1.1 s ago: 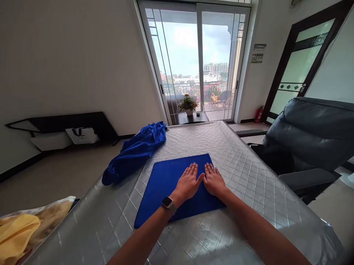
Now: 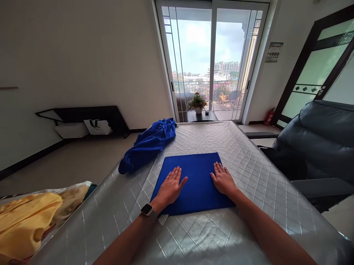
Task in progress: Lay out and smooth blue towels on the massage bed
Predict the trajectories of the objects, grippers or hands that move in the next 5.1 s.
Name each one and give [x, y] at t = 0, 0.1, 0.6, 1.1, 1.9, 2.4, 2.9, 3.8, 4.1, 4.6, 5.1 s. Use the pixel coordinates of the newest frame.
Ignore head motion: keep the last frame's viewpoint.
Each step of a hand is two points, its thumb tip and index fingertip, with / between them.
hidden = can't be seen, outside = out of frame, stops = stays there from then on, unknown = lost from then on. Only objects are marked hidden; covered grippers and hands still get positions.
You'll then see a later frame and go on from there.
left hand: [186, 180]/[182, 170] [181, 181]/[176, 171] [174, 182]/[169, 171] [174, 182]/[169, 171] [181, 183]/[177, 170] [224, 189]/[222, 175] [210, 190]/[206, 175] [177, 199]/[172, 181] [175, 200]/[171, 182] [172, 198]/[167, 181] [201, 206]/[199, 184]

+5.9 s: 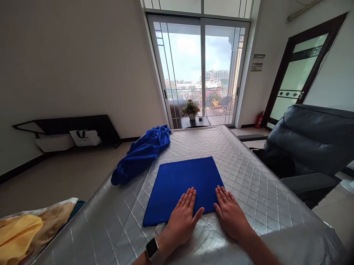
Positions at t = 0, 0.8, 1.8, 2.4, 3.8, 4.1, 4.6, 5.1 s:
left hand: [201, 211]/[198, 191] [168, 222]/[161, 200] [179, 214]/[173, 193] [213, 185]/[207, 174] [167, 191]/[169, 180] stops
right hand: [213, 203]/[215, 189] [213, 205]/[215, 191] [209, 183]/[213, 173] unknown

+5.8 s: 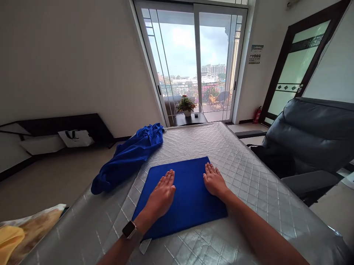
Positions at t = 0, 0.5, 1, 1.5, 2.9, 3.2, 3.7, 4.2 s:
left hand: [171, 186]/[174, 173] [202, 178]/[204, 169] [161, 183]/[164, 173] [156, 185]/[157, 174] [163, 179]/[164, 169] [203, 169]/[204, 162] [196, 169]/[194, 161] [161, 173]/[161, 166]
right hand: [204, 174]/[206, 165] [204, 176]/[205, 166] [205, 175]/[206, 166] [205, 177]/[207, 167] [201, 165]/[203, 158] stops

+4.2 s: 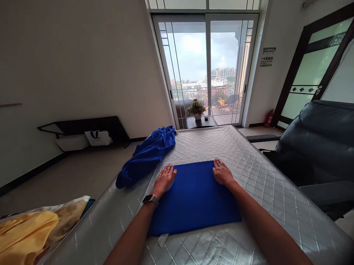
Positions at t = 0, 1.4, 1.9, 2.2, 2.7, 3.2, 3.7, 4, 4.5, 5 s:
left hand: [174, 173]/[174, 166] [176, 172]/[173, 166] [176, 172]/[173, 166] [176, 172]/[173, 165] [176, 171]/[173, 165] [195, 174]/[194, 167] [204, 181]/[201, 171] [180, 183]/[176, 174] [176, 185]/[171, 175] [176, 185]/[172, 175]

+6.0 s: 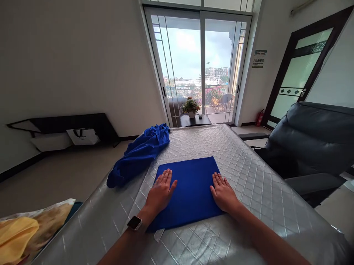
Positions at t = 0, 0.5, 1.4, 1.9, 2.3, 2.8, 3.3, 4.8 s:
left hand: [177, 182]/[174, 171] [216, 189]/[215, 176] [164, 192]/[173, 183] [150, 197]/[154, 209] [162, 191]/[170, 188] [176, 198]/[184, 192] [227, 223]/[228, 198] [197, 211]/[201, 202]
right hand: [211, 186]/[213, 175] [212, 187]/[213, 175] [212, 187]/[214, 176] [212, 187]/[214, 176] [217, 184]/[210, 186] [219, 183]/[214, 188] [219, 211]/[216, 194] [218, 206]/[213, 201]

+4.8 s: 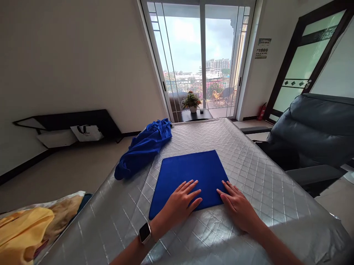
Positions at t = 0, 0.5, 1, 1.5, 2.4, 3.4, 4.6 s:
left hand: [201, 201]/[204, 192] [195, 188]/[199, 181] [202, 200]/[203, 180] [160, 211]/[162, 192] [206, 166]/[211, 167] [173, 175]/[167, 166] [209, 164]/[208, 159]
right hand: [221, 196]/[216, 191] [218, 182]/[209, 183] [209, 169]/[213, 160] unknown

